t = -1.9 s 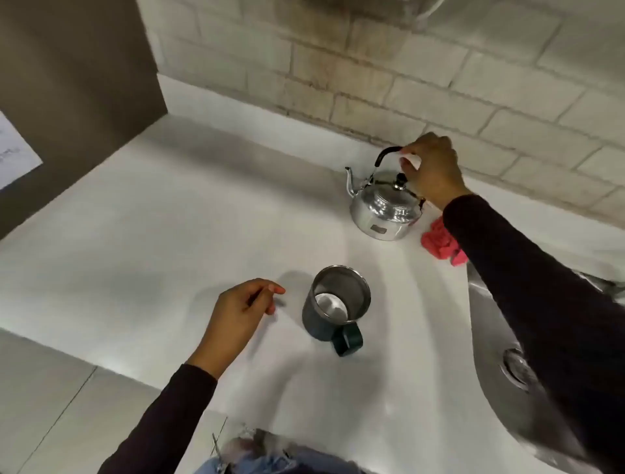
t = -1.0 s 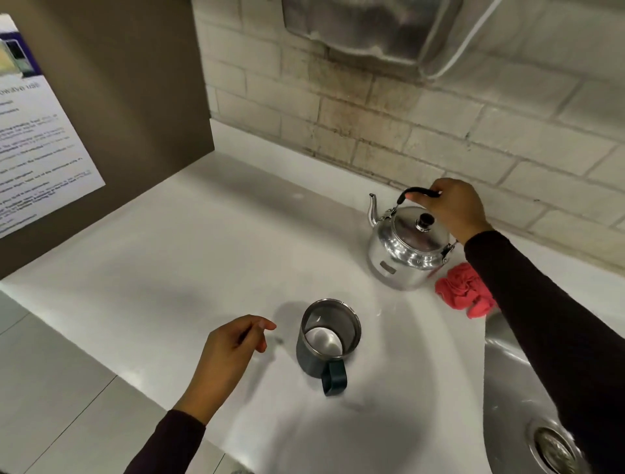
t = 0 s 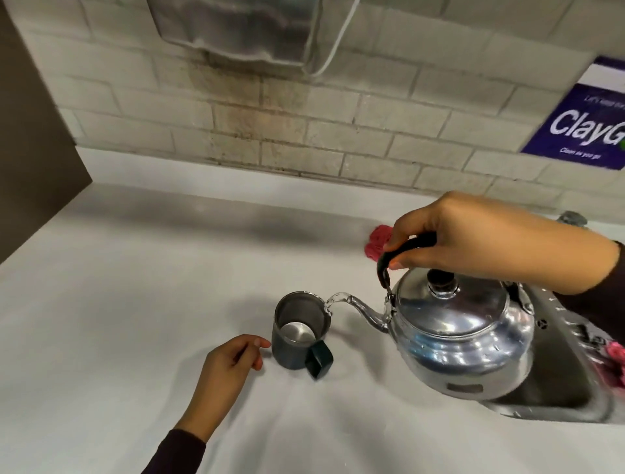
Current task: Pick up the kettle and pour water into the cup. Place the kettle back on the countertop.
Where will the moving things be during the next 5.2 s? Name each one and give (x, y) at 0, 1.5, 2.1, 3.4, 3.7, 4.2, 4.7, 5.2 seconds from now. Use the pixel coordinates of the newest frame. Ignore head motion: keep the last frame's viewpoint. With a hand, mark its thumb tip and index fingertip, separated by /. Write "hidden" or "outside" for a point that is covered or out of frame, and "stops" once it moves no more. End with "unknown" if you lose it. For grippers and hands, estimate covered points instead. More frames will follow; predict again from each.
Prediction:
silver kettle with black handle: (461, 332) (499, 348) (516, 351) (428, 307) (385, 254) (334, 234) stops
left hand: (252, 342)/(270, 349) (246, 332)/(264, 337) (248, 331)/(266, 335) (245, 313)/(262, 318) (238, 302)/(255, 306) (227, 287)/(244, 287) (224, 282)/(241, 282) (224, 274)/(242, 275)
right hand: (388, 267)/(382, 256) (392, 287)/(391, 274) (400, 285)/(397, 272) (449, 210)/(472, 246) (408, 175)/(408, 199) (342, 181)/(348, 197) (332, 182)/(337, 185) (347, 179)/(338, 192)

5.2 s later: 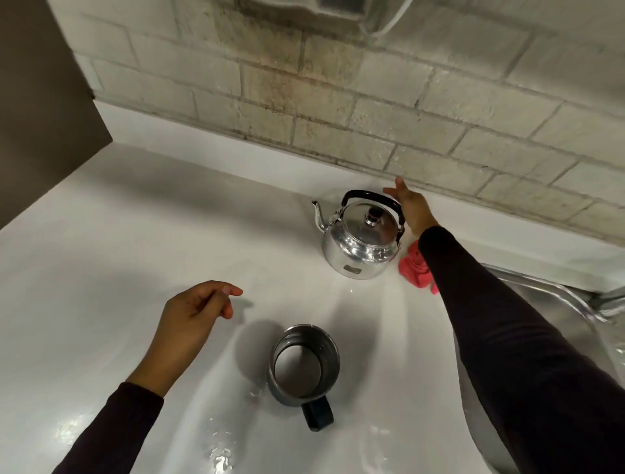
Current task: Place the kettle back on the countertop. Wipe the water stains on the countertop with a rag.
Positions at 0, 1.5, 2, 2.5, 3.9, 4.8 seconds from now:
dark green steel mug: (304, 366) (302, 364) (295, 358) (229, 339) (248, 365) (295, 358)
red rag: (417, 268) (391, 397) (394, 365) (311, 388) (365, 410) (367, 431)
left hand: (223, 287)/(243, 294) (320, 424)/(330, 417) (311, 389)/(311, 441) (238, 377)/(216, 432) (248, 401)/(224, 462) (301, 388)/(296, 441)
right hand: (395, 179)/(380, 192) (374, 410)/(378, 369) (373, 368)/(382, 340) (282, 405)/(287, 360) (358, 410)/(355, 382) (360, 443)/(348, 412)

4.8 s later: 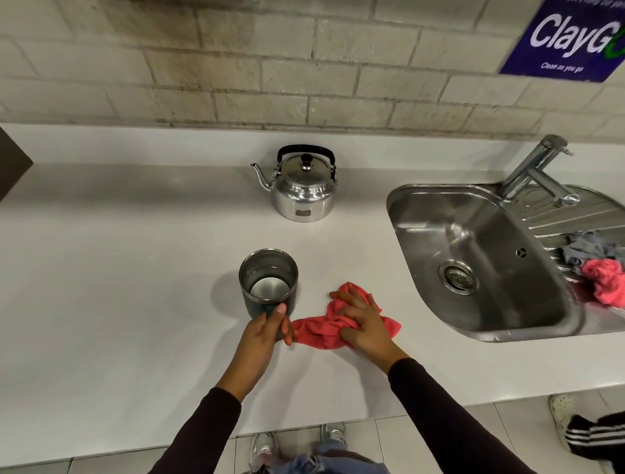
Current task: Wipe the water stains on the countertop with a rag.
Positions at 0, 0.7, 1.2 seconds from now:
dark green steel mug: (269, 282) (272, 283) (284, 281)
red rag: (343, 321) (353, 329) (401, 203)
left hand: (280, 303)/(286, 334) (272, 308)/(294, 320) (346, 279)/(368, 289)
right hand: (341, 333)/(327, 318) (365, 335)/(345, 321) (406, 199)/(401, 192)

